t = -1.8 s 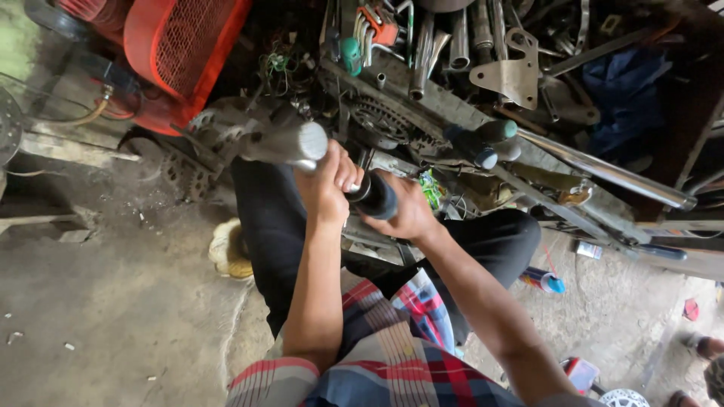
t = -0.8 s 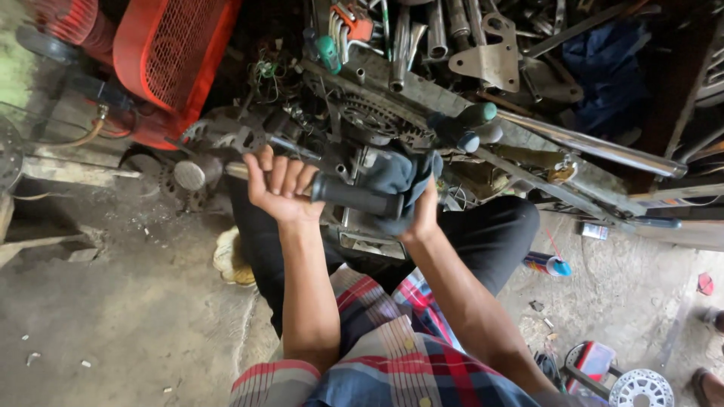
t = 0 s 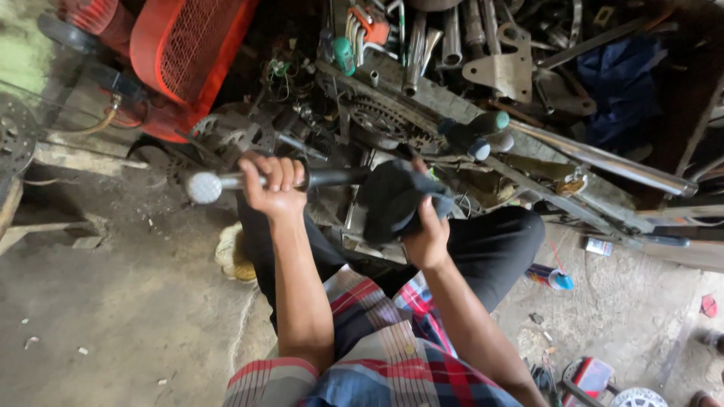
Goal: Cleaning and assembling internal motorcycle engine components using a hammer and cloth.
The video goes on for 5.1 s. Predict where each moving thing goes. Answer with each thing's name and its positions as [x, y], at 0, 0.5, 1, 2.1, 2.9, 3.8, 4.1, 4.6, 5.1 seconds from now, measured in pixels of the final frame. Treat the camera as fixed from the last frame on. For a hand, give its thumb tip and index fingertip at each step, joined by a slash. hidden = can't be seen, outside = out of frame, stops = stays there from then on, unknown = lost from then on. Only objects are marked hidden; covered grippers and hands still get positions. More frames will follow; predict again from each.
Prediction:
steel hammer with black grip: [283, 180] [296, 180] [309, 186] [301, 175] [323, 164] [311, 171] [307, 169] [344, 179] [321, 178]
dark blue-grey cloth: [398, 200] [352, 197] [389, 232] [389, 201] [415, 177] [356, 190] [360, 189] [382, 212] [361, 189]
left hand: [238, 167]/[265, 173] [274, 159]/[297, 174] [314, 181]/[328, 196] [285, 151]/[298, 172] [317, 132]/[322, 155] [287, 149]/[298, 157] [279, 147]/[294, 151] [329, 162]/[343, 162] [307, 142]/[320, 154]
right hand: [425, 197]/[413, 166] [350, 215]/[355, 151] [384, 238]/[363, 224] [387, 196]/[380, 190] [414, 193]/[408, 151] [353, 200]/[362, 158] [359, 222]/[358, 158] [376, 236]/[367, 208] [355, 209]/[363, 183]

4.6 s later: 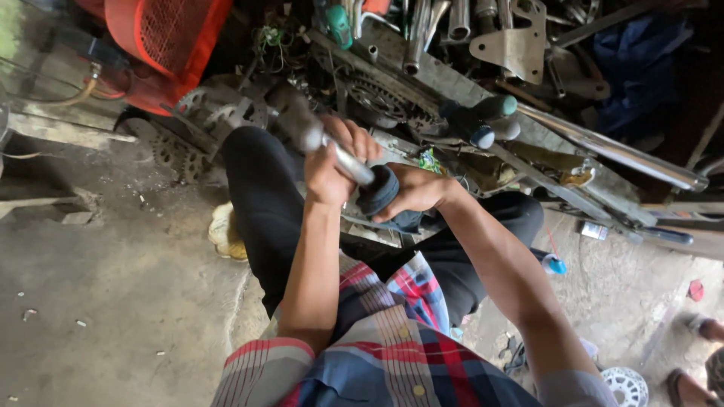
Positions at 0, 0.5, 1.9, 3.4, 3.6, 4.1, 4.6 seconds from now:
steel hammer with black grip: [343, 161] [319, 158] [371, 175] [370, 164] [371, 162] [374, 166] [377, 181]
dark blue-grey cloth: [382, 194] [361, 170] [439, 183] [395, 165] [400, 165] [380, 159] [381, 183]
left hand: [326, 143]/[341, 143] [303, 119]/[317, 132] [371, 170]/[374, 168] [384, 173]/[374, 147] [388, 175]/[382, 157] [390, 181]/[387, 162] [404, 201]/[403, 180]
right hand: [376, 220]/[366, 190] [355, 191]/[363, 163] [455, 189]/[455, 186] [417, 166]/[400, 156] [411, 179]/[411, 178] [387, 182]/[406, 173] [372, 200]/[366, 175]

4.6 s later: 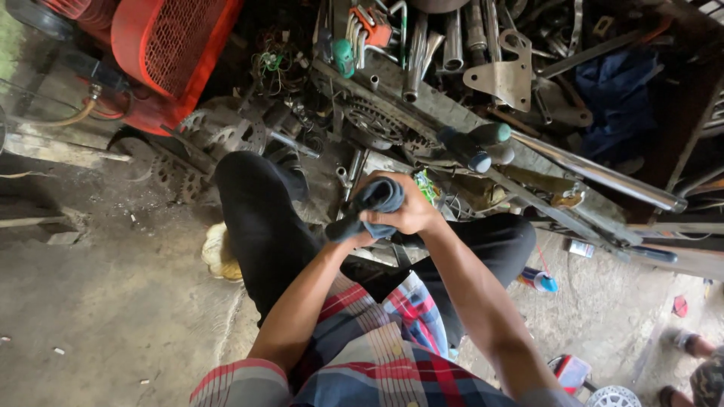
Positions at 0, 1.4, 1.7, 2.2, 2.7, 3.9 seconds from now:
steel hammer with black grip: [368, 206] [363, 199] [362, 188] [372, 186] [358, 195] [341, 191]
dark blue-grey cloth: [371, 209] [364, 196] [364, 203] [369, 207] [370, 210] [363, 193]
left hand: [394, 225]/[393, 205] [386, 204]/[385, 183] [378, 211]/[375, 187] [372, 231]/[365, 206] [387, 197]/[374, 182] [345, 165]/[340, 171]
right hand: [362, 225]/[357, 201] [371, 209]/[364, 182] [381, 191]/[369, 178] [358, 206]/[366, 186] [351, 215]/[354, 188] [361, 242]/[356, 199]

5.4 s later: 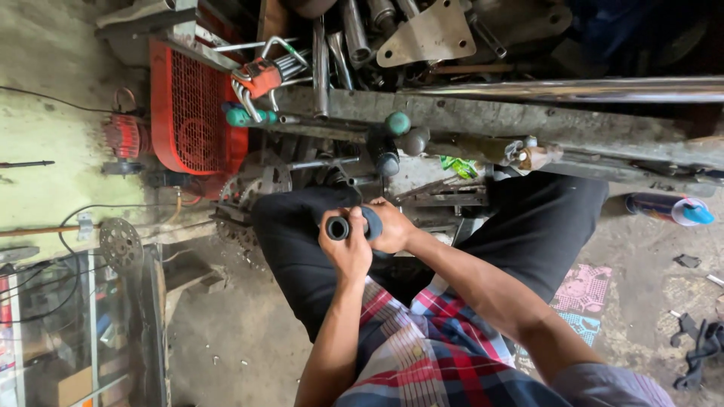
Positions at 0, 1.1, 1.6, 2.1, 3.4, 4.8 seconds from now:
steel hammer with black grip: [348, 226] [361, 224] [349, 221] [355, 222] [351, 231] [376, 215]
dark blue-grey cloth: [371, 224] [385, 227] [372, 219] [375, 220] [387, 210] [440, 199]
left hand: [361, 211]/[356, 216] [375, 221]/[370, 214] [358, 202]/[361, 208] [370, 210]/[368, 219] [344, 241]/[340, 230] [376, 224]/[378, 212]
right hand: [358, 239]/[359, 222] [369, 242]/[365, 223] [368, 232]/[369, 220] [371, 237]/[361, 217] [387, 216]/[377, 197] [444, 203]/[445, 177]

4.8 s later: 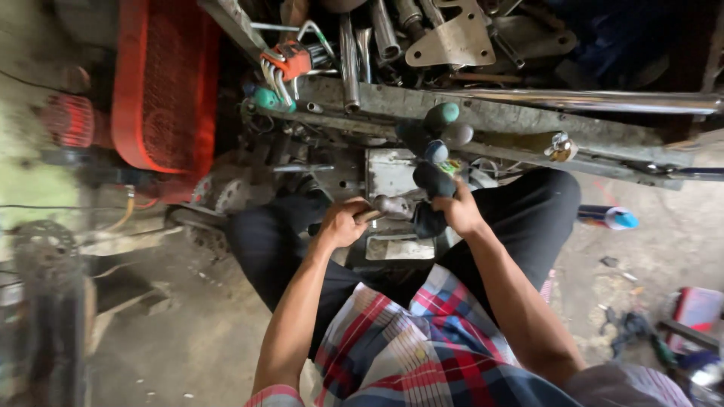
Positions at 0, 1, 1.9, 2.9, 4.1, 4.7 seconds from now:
steel hammer with black grip: [368, 213] [382, 191] [377, 204] [413, 211] [392, 209] [376, 207]
dark blue-grey cloth: [431, 198] [381, 171] [354, 207] [397, 186] [360, 200] [407, 193]
left hand: [368, 221]/[370, 209] [380, 206]/[380, 199] [387, 214]/[394, 203] [425, 211]/[433, 216] [398, 224]/[401, 213] [394, 211]/[386, 187]
right hand: [437, 201]/[436, 177] [393, 130]/[401, 130] [358, 193]/[351, 163] [398, 162]/[405, 154] [354, 198]/[347, 172] [403, 174]/[399, 164]

